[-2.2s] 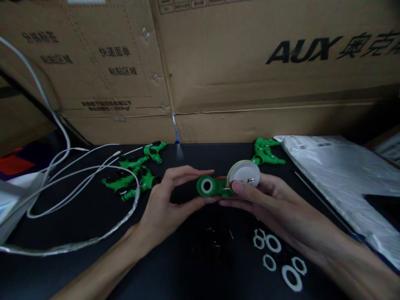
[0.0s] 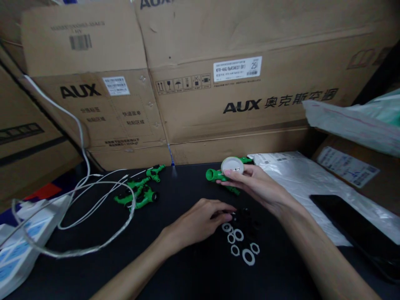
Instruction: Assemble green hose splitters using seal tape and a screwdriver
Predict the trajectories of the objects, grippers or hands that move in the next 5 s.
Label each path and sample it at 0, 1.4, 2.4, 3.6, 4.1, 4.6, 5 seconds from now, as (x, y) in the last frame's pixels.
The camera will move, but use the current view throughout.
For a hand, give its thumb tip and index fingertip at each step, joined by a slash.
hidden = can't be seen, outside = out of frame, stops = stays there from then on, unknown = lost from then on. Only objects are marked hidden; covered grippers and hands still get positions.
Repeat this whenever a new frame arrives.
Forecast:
green Y-shaped hose splitter: (218, 177) (192, 202) (190, 199) (187, 200) (190, 208) stops
round pin badge with green rim: (233, 167) (217, 179) (213, 184) (213, 187) (211, 189) stops
left hand: (231, 219)/(237, 213) (198, 212)/(199, 192) (192, 191)/(195, 188) (191, 188)/(195, 187) (192, 191)/(196, 192) (194, 193)/(198, 194) (194, 193)/(199, 194)
right hand: (222, 172)/(221, 172) (206, 188)/(217, 195) (200, 191)/(204, 195) (200, 192)/(204, 197) (197, 195)/(202, 203) (196, 196)/(201, 201) (194, 196)/(206, 206)

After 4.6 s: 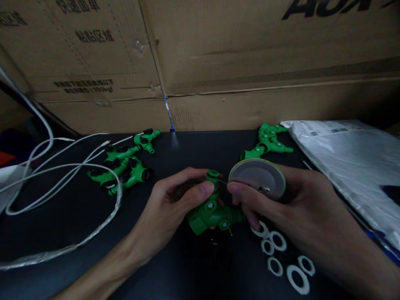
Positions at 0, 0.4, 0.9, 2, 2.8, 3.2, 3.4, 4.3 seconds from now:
green Y-shaped hose splitter: (212, 212) (213, 213) (214, 215) (221, 212) (219, 213) (219, 219) (218, 224) (214, 233)
round pin badge with green rim: (257, 180) (257, 180) (257, 182) (251, 186) (255, 191) (254, 189) (255, 188) (260, 212)
left hand: (217, 182)/(219, 180) (217, 183)/(221, 181) (218, 188)/(217, 194) (217, 184)/(222, 169) (221, 190)/(234, 179) (220, 190)/(237, 182) (219, 194)/(233, 181) (221, 197)/(234, 185)
right hand: (222, 190)/(230, 197) (220, 192)/(246, 212) (213, 201)/(242, 213) (223, 186)/(222, 194) (229, 188)/(228, 193) (227, 188)/(225, 195) (226, 190)/(226, 199) (235, 210)/(224, 202)

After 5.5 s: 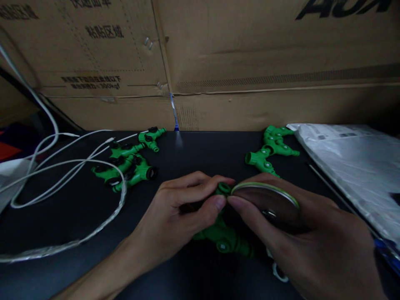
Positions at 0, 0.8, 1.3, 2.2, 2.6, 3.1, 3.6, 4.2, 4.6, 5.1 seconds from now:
green Y-shaped hose splitter: (220, 232) (215, 234) (216, 233) (215, 237) (218, 235) (214, 236) (213, 226) (208, 224) (194, 205) (199, 195)
round pin badge with green rim: (265, 201) (259, 202) (254, 193) (256, 193) (257, 194) (254, 193) (254, 191) stops
left hand: (225, 196)/(241, 191) (224, 197)/(238, 188) (226, 194)/(238, 187) (225, 198)/(238, 187) (225, 199)/(236, 189) (224, 196)/(241, 203) (220, 188)/(239, 191) (216, 179)/(228, 200) (198, 157)/(208, 180) (187, 149)/(198, 160)
right hand: (232, 202)/(229, 208) (230, 206)/(237, 219) (225, 213)/(253, 234) (227, 213)/(252, 231) (221, 211)/(252, 231) (222, 209)/(251, 233) (227, 192)/(251, 227) (224, 191)/(245, 223) (221, 208)/(225, 210) (224, 198)/(217, 205)

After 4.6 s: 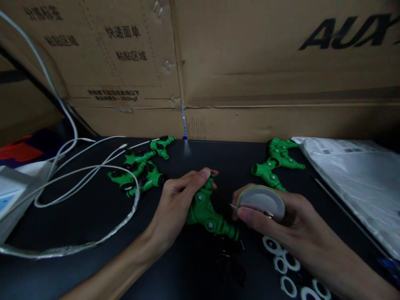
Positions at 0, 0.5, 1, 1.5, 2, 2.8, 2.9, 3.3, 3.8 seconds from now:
green Y-shaped hose splitter: (206, 213) (211, 204) (224, 205) (260, 159) (264, 154) (232, 173) (233, 174) (232, 172) (229, 186)
round pin badge with green rim: (261, 203) (261, 203) (267, 191) (320, 166) (328, 163) (283, 179) (284, 180) (282, 178) (271, 185)
left hand: (210, 168)/(218, 190) (200, 161)/(208, 170) (206, 166)/(210, 181) (227, 196)/(229, 195) (274, 221)/(281, 223) (206, 191)/(204, 194) (200, 195)/(201, 200) (200, 160)/(201, 166) (226, 199)/(233, 176)
right hand: (232, 218)/(235, 220) (235, 209)/(228, 215) (250, 194)/(247, 198) (304, 157)/(293, 161) (316, 157)/(297, 160) (266, 176)/(259, 178) (265, 174)/(257, 175) (266, 172)/(257, 174) (254, 182)/(249, 183)

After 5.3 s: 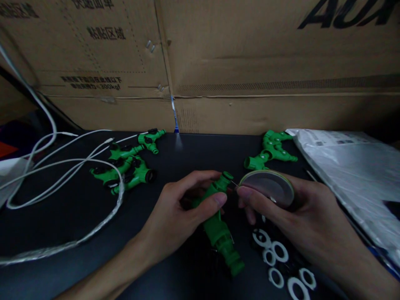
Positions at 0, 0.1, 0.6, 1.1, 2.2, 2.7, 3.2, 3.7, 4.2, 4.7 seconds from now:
green Y-shaped hose splitter: (216, 227) (216, 228) (219, 226) (221, 226) (222, 220) (222, 226) (219, 235) (219, 239) (221, 243) (219, 248)
round pin badge with green rim: (266, 189) (266, 190) (267, 191) (270, 192) (270, 195) (265, 196) (265, 210) (262, 211) (265, 212) (270, 226)
left hand: (226, 197)/(225, 181) (226, 197)/(227, 182) (228, 196)/(236, 184) (230, 198)/(234, 187) (225, 199)/(237, 183) (222, 192)/(238, 186) (219, 195)/(234, 183) (221, 199)/(233, 184) (223, 198)/(233, 189) (218, 201)/(234, 185)
right hand: (232, 194)/(246, 209) (232, 195)/(246, 211) (232, 194)/(246, 210) (235, 197)/(250, 216) (233, 201)/(248, 218) (236, 196)/(243, 214) (234, 204)/(233, 212) (238, 206)/(232, 214) (235, 210)/(231, 214) (238, 216)/(231, 215)

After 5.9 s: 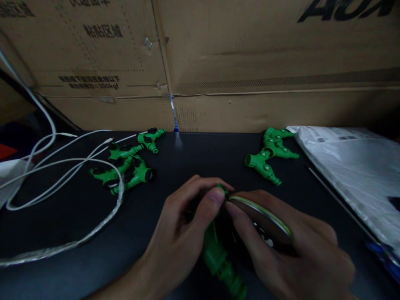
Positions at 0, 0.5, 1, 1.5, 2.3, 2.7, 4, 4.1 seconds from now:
green Y-shaped hose splitter: (214, 247) (212, 242) (218, 241) (217, 243) (197, 219) (189, 204) (213, 205) (212, 203)
round pin badge with green rim: (260, 219) (257, 217) (261, 215) (261, 216) (250, 220) (228, 235) (259, 186) (257, 183)
left hand: (221, 187)/(234, 195) (212, 180)/(233, 192) (220, 190)/(234, 187) (220, 187)/(238, 191) (199, 163)/(208, 178) (187, 153)/(197, 170) (200, 158)/(199, 177) (200, 161)/(199, 175)
right hand: (232, 212)/(226, 212) (230, 207)/(227, 208) (230, 204)/(226, 205) (232, 207)/(228, 209) (224, 213)/(221, 218) (195, 244)/(188, 246) (238, 185)/(232, 186) (240, 185)/(237, 187)

